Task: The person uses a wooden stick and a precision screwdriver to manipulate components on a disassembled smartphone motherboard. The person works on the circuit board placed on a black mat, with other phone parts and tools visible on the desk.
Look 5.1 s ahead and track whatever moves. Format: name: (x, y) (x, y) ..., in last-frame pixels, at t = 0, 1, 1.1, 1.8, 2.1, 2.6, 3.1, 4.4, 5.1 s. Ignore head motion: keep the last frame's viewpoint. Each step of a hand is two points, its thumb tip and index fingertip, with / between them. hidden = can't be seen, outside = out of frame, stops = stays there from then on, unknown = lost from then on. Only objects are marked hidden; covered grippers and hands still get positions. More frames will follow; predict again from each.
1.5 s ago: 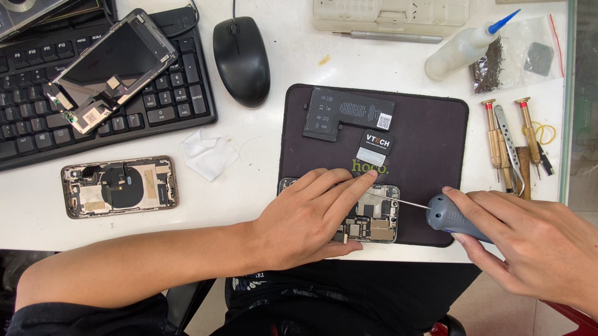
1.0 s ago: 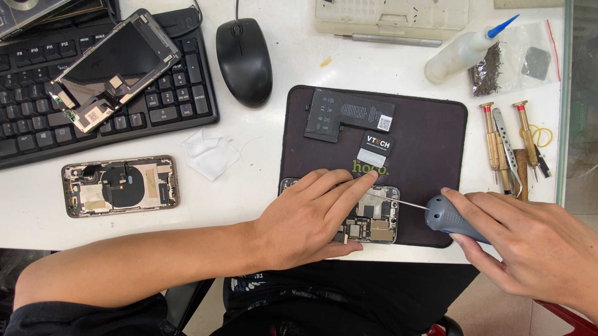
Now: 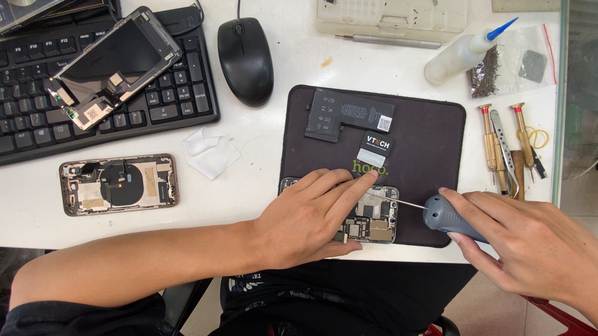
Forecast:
gray electric rotary tool with thin metal shaft: (449, 217) (452, 216) (452, 217) (453, 216) (455, 216) (456, 219) (455, 217) (459, 219) (461, 220)

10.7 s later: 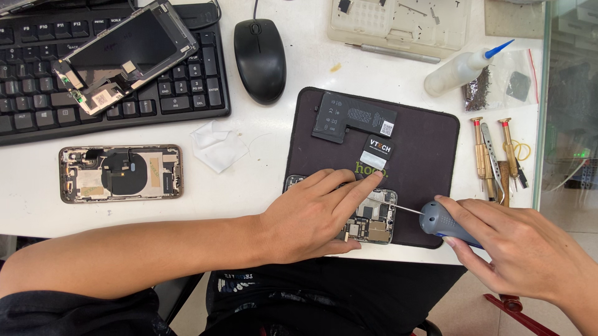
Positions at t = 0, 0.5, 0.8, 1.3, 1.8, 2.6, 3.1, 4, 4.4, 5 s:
gray electric rotary tool with thin metal shaft: (446, 222) (446, 223) (446, 224) (447, 224) (447, 224) (462, 234) (396, 266) (431, 255) (436, 251) (429, 235)
opened smartphone with exposed motherboard: (340, 210) (340, 210) (340, 209) (340, 209) (340, 209) (332, 208) (331, 199) (331, 199) (331, 199) (328, 207)
left hand: (356, 253)/(376, 175) (356, 251)/(377, 173) (356, 251)/(377, 173) (356, 250)/(377, 172) (356, 249)/(376, 173) (346, 251)/(365, 178) (390, 242)/(397, 228) (215, 142)/(220, 126) (280, 197)/(295, 168) (327, 243)/(341, 191)
right hand: (453, 243)/(441, 199) (453, 244)/(441, 198) (452, 246)/(442, 201) (452, 245)/(442, 200) (453, 245)/(442, 200) (464, 252)/(464, 203) (405, 277)/(389, 234) (428, 259)/(433, 229) (431, 253)/(440, 223) (428, 247)/(435, 210)

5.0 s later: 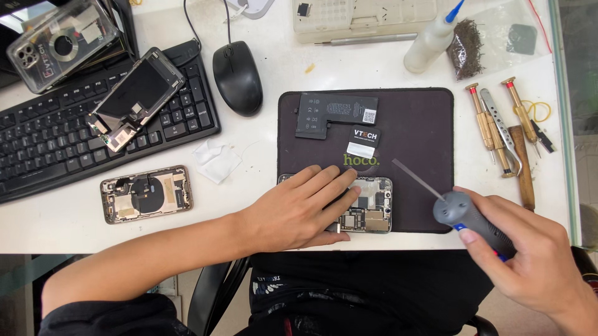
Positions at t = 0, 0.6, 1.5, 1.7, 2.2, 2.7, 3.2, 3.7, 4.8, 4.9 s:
gray electric rotary tool with thin metal shaft: (465, 220) (466, 230) (483, 236) (485, 236) (490, 237) stops
left hand: (348, 239)/(354, 186) (336, 253)/(360, 178) (346, 265)/(373, 182) stops
right hand: (466, 234)/(468, 192) (486, 250)/(455, 194) (505, 260)/(475, 202) (507, 261)/(474, 202) (512, 261)/(476, 205) (515, 263)/(478, 210) (513, 261)/(477, 205) (513, 260)/(476, 203) (517, 261)/(479, 204) (517, 264)/(480, 206)

